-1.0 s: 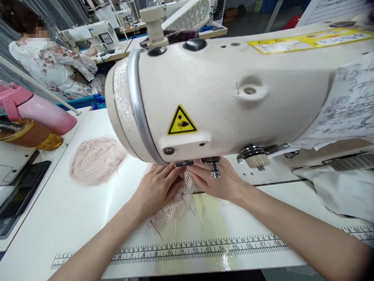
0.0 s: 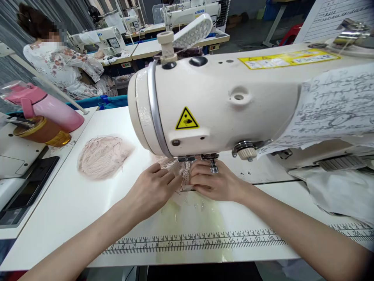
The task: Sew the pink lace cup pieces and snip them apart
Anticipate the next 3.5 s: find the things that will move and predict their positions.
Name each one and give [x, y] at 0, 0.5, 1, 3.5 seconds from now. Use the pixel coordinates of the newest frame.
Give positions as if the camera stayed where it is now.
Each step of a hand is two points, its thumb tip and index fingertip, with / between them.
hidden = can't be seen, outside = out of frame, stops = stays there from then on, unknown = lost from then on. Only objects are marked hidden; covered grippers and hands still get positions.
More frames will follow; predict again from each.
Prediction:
left hand: [169, 179]/[177, 183] [172, 177]/[182, 180] [169, 183]/[187, 169] [174, 179]/[189, 167]

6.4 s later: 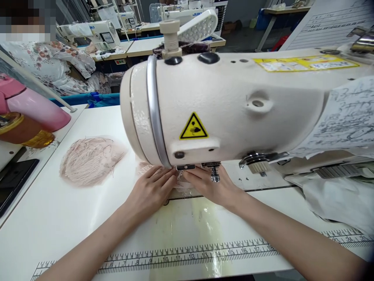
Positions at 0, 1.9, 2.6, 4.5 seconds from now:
pink lace cup piece: [171, 178] [165, 183] [165, 183] [162, 175]
left hand: [174, 182]/[178, 181] [176, 202]/[183, 173] [170, 195]/[182, 174] [178, 189]/[185, 172]
right hand: [200, 173]/[187, 172] [182, 199]/[181, 202] [178, 204]/[181, 207] unknown

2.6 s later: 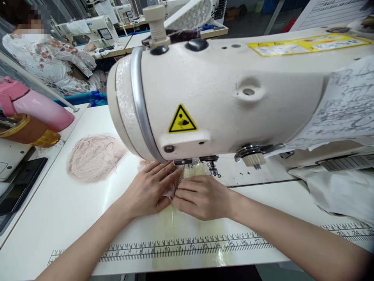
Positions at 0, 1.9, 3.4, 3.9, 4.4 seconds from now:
pink lace cup piece: [165, 178] [162, 170] [153, 162] [151, 159] [150, 159]
left hand: [170, 190]/[182, 169] [177, 184]/[185, 167] [172, 175]/[180, 167] [174, 175]/[182, 165] [176, 179]/[181, 168]

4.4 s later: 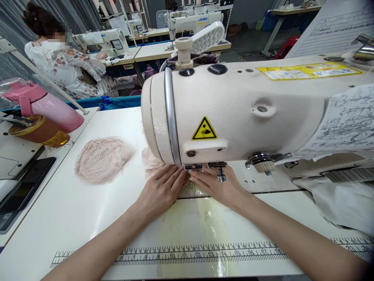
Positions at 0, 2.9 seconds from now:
pink lace cup piece: [103, 159] [39, 150]
left hand: [183, 183]/[188, 173] outside/[7, 142]

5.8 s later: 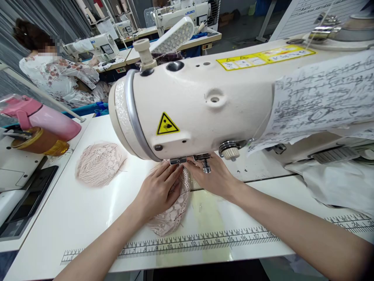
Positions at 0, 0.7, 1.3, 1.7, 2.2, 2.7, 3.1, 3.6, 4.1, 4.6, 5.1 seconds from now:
pink lace cup piece: [170, 201] [166, 191] [164, 185] [165, 183] [173, 182] [171, 182] [171, 183] [172, 182] [172, 180] [171, 177] [168, 174]
left hand: [179, 184]/[185, 166] [163, 230]/[169, 228] [148, 211]/[166, 196] [160, 207]/[166, 201] [172, 188]/[175, 194] [174, 187]/[170, 198] [171, 190]/[180, 178] [168, 190]/[182, 173] [177, 189]/[184, 173] [176, 187]/[184, 173] [165, 182]/[177, 178]
right hand: [194, 165]/[183, 166] [194, 183]/[190, 188] [189, 182]/[188, 188] [183, 191]/[182, 188] [186, 197]/[189, 192] [188, 187]/[187, 189] [191, 180]/[187, 186] [191, 180]/[187, 186] [191, 176]/[189, 178] [192, 172]/[191, 175] [187, 178]/[181, 183]

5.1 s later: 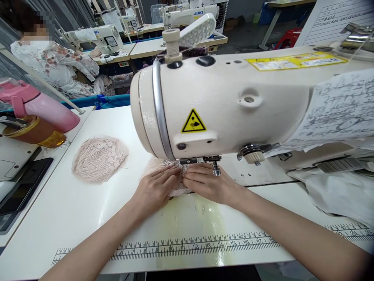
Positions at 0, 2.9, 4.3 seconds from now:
left hand: [169, 182]/[182, 179] [177, 186]/[187, 171] [179, 181]/[184, 167]
right hand: [191, 179]/[184, 183] [196, 171]/[192, 179] [195, 170]/[190, 174]

